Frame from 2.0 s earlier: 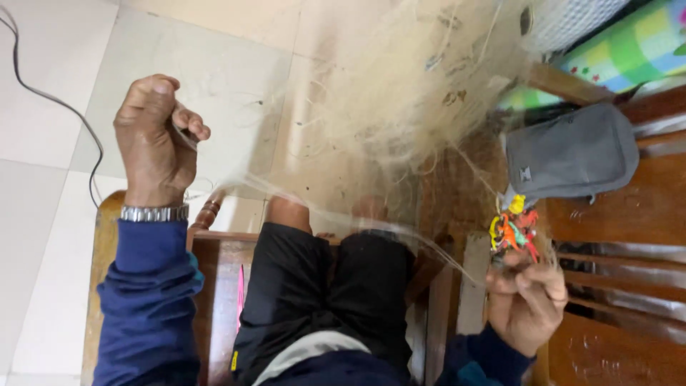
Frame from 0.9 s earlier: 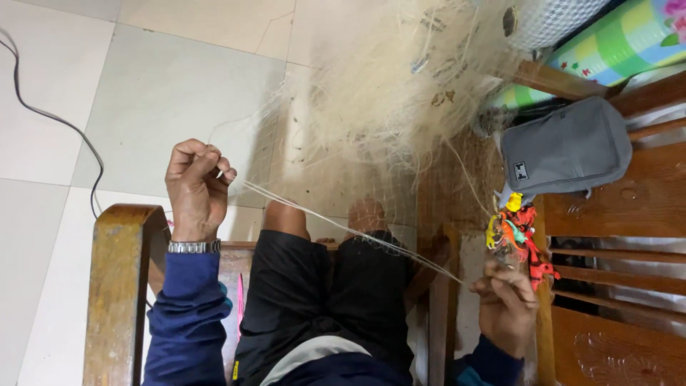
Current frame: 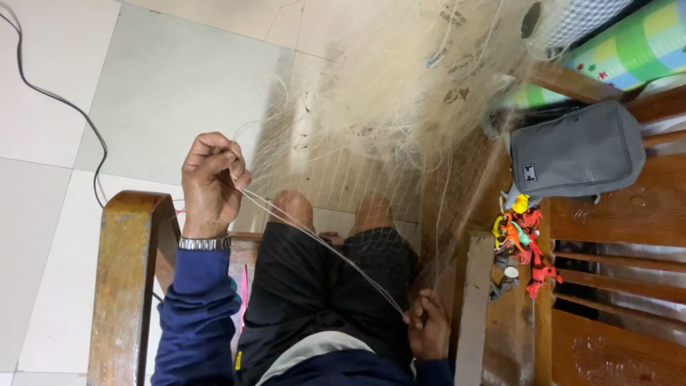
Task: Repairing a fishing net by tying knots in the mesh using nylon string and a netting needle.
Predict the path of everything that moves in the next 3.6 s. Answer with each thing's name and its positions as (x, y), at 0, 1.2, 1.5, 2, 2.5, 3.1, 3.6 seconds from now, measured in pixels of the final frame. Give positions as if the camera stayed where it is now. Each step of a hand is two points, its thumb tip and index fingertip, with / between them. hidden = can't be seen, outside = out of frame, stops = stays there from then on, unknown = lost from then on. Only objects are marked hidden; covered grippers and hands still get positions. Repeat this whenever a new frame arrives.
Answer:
translucent nylon fishing net: (386, 113) (408, 121) (401, 134) (417, 139) (432, 127) (427, 145) (426, 138)
left hand: (235, 157)/(226, 148) (264, 255)/(294, 253) (190, 219)/(232, 220) (193, 199)/(206, 199) (354, 305)/(379, 293) (198, 257)/(241, 271) (210, 250)/(253, 270)
right hand: (425, 296)/(422, 294) (412, 227)/(416, 224) (442, 264)/(441, 273) (430, 298)/(420, 304) (379, 303)/(366, 315) (474, 222)/(469, 221) (571, 261)/(589, 240)

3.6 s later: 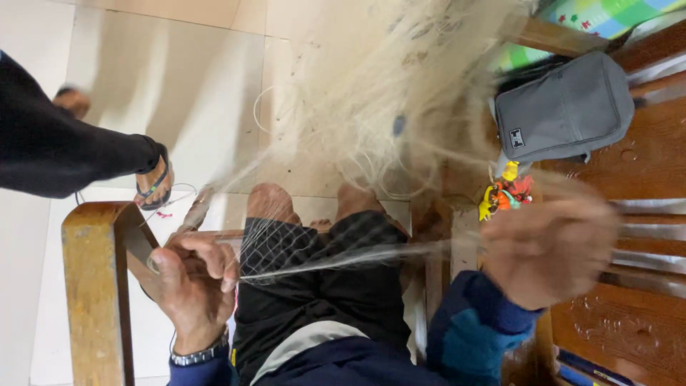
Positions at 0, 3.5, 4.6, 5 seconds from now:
translucent nylon fishing net: (386, 113) (385, 95) (376, 119) (379, 128)
left hand: (157, 255)/(214, 270) (195, 278)/(197, 272) (189, 259)/(187, 255) (188, 260)/(184, 258)
right hand: (554, 225)/(571, 201) (334, 296)/(322, 296) (411, 296)/(410, 292) (414, 295)/(412, 291)

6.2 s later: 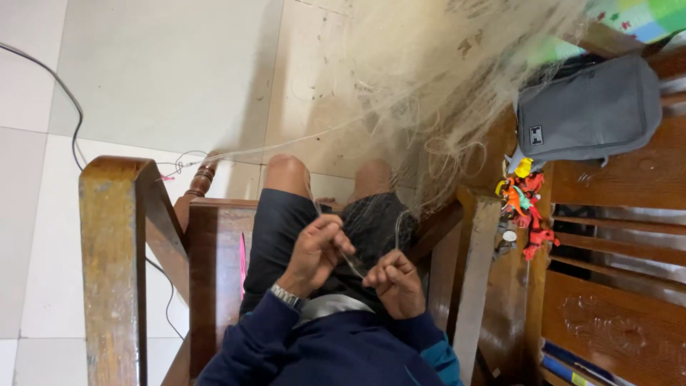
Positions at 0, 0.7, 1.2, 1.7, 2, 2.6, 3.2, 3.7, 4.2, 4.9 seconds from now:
translucent nylon fishing net: (434, 80) (406, 100) (414, 101) (420, 92) (423, 71) (419, 81) (416, 109) (407, 110) (419, 88) (420, 88)
left hand: (336, 227)/(339, 224) (230, 203)/(237, 198) (223, 205)/(225, 199) (205, 175)/(199, 163) (303, 228)/(316, 234) (296, 238)/(316, 243) (280, 231)/(295, 236) (226, 228)/(244, 229) (4, 105)/(4, 112) (87, 98)/(87, 107)
right hand: (389, 267)/(385, 266) (434, 258)/(437, 259) (424, 273)/(418, 262) (407, 263)/(408, 256) (350, 244)/(349, 237) (369, 218)/(366, 220) (423, 261)/(423, 265) (429, 257)/(440, 257) (424, 243)/(433, 241) (422, 250)/(430, 252)

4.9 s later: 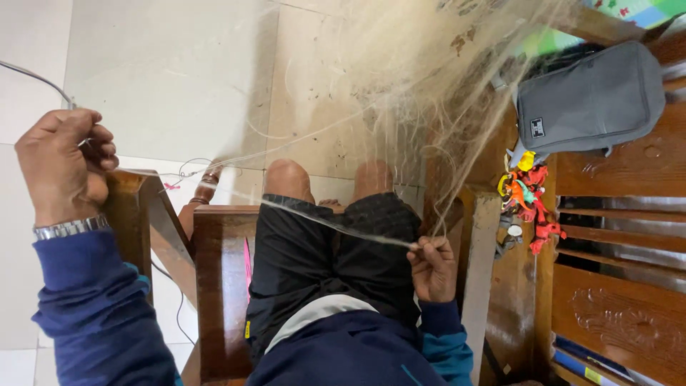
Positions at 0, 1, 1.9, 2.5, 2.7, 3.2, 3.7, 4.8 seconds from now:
translucent nylon fishing net: (413, 86) (420, 80) (418, 75) (417, 85) (413, 69) (405, 86) (418, 77) (419, 91)
left hand: (91, 114)/(91, 122) (329, 211)/(338, 217) (140, 170)/(124, 180) (128, 171)/(111, 180) (127, 171)/(109, 176) (142, 209)/(135, 199) (99, 150)/(78, 159) (345, 203)/(345, 205)
right hand: (425, 247)/(432, 248) (375, 228)/(382, 228) (451, 209)/(445, 208) (438, 233)/(438, 236) (437, 231)/(431, 238) (422, 250)/(414, 265) (417, 258)/(417, 264) (402, 285)/(400, 274)

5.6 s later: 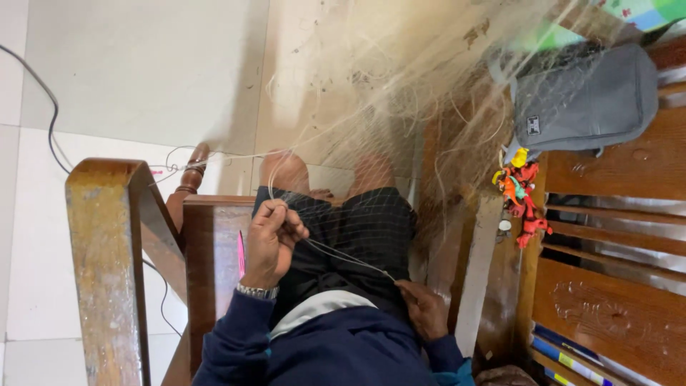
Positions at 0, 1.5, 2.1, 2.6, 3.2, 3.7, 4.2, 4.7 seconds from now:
translucent nylon fishing net: (418, 91) (420, 79) (430, 83) (447, 69) (436, 82) (416, 78) (424, 84) (435, 84)
left hand: (285, 208)/(285, 210) (302, 228)/(313, 221) (284, 246)/(305, 246) (292, 227)/(313, 243) (253, 249)/(280, 268) (178, 301)/(210, 313) (122, 204)/(137, 205) (81, 199)/(81, 198)
right hand: (403, 292)/(397, 283) (385, 302)/(371, 290) (345, 294)/(325, 282) (368, 285)/(359, 269) (455, 235)/(436, 233) (417, 142)/(410, 131) (440, 242)/(441, 236) (479, 249)/(485, 244)

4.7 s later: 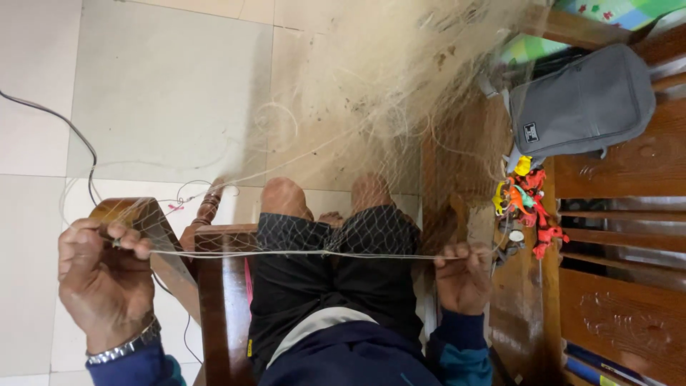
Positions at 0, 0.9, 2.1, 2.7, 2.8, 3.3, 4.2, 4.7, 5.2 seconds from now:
translucent nylon fishing net: (397, 107) (410, 114) (404, 79) (410, 84) (409, 78) (418, 82) (428, 86) (422, 72) (413, 77)
left hand: (94, 232)/(93, 232) (191, 242)/(196, 239) (310, 214)/(330, 204) (113, 163)/(140, 147) (99, 150)/(123, 137) (159, 131)/(178, 129) (202, 157)/(210, 158) (290, 186)/(316, 194) (308, 211)/(317, 217)
right hand: (472, 259)/(477, 255) (543, 271)/(547, 273) (338, 222)/(350, 220) (514, 181)/(531, 181) (528, 180)/(546, 177) (560, 251)/(568, 251) (571, 283)/(574, 276) (397, 234)/(408, 231) (396, 211)/(389, 223)

